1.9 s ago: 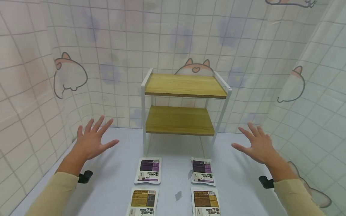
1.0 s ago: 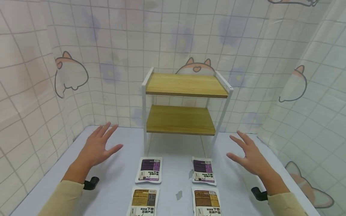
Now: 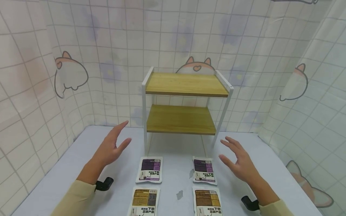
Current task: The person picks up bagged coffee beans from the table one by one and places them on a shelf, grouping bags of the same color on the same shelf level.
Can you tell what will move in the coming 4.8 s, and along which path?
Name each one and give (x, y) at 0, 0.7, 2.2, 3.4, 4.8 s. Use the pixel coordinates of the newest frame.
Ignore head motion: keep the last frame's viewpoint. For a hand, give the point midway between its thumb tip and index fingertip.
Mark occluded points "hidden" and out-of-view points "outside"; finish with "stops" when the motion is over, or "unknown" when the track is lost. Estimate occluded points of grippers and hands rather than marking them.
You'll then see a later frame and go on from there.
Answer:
left hand: (132, 130) (140, 118) (147, 110) (148, 112) (147, 113)
right hand: (217, 147) (211, 150) (205, 162) (203, 168) (203, 168)

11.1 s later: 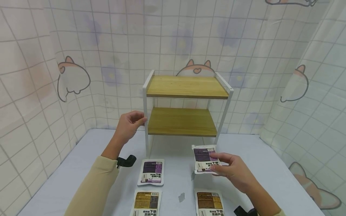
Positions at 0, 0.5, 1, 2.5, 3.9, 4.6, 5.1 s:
purple and white coffee bean bag: (206, 160) (206, 156) (207, 153) (209, 138) (210, 122) (212, 111) (213, 104)
right hand: (208, 159) (208, 155) (208, 152) (210, 138) (211, 123) (214, 112) (214, 104)

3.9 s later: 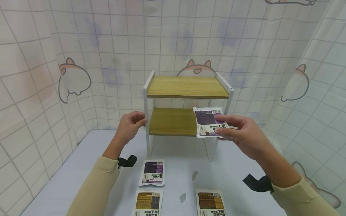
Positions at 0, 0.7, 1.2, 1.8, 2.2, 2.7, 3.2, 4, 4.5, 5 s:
purple and white coffee bean bag: (211, 122) (213, 111) (214, 104) (214, 97) (212, 96) (211, 94) (212, 93) stops
right hand: (212, 123) (214, 112) (215, 104) (215, 97) (214, 96) stops

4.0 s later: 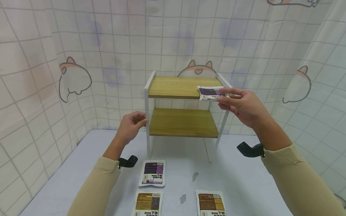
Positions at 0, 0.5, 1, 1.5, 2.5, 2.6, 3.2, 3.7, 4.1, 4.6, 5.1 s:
purple and white coffee bean bag: (212, 94) (213, 93) (212, 92) (212, 92) (210, 90) (210, 90) (209, 88) stops

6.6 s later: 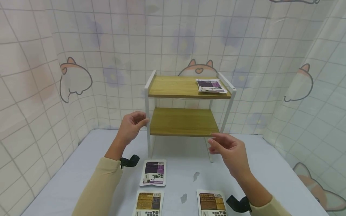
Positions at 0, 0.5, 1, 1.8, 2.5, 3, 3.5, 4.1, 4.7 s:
right hand: (209, 137) (209, 152) (203, 160) (191, 166) (181, 166) (172, 166) (168, 166) (162, 168) (159, 169)

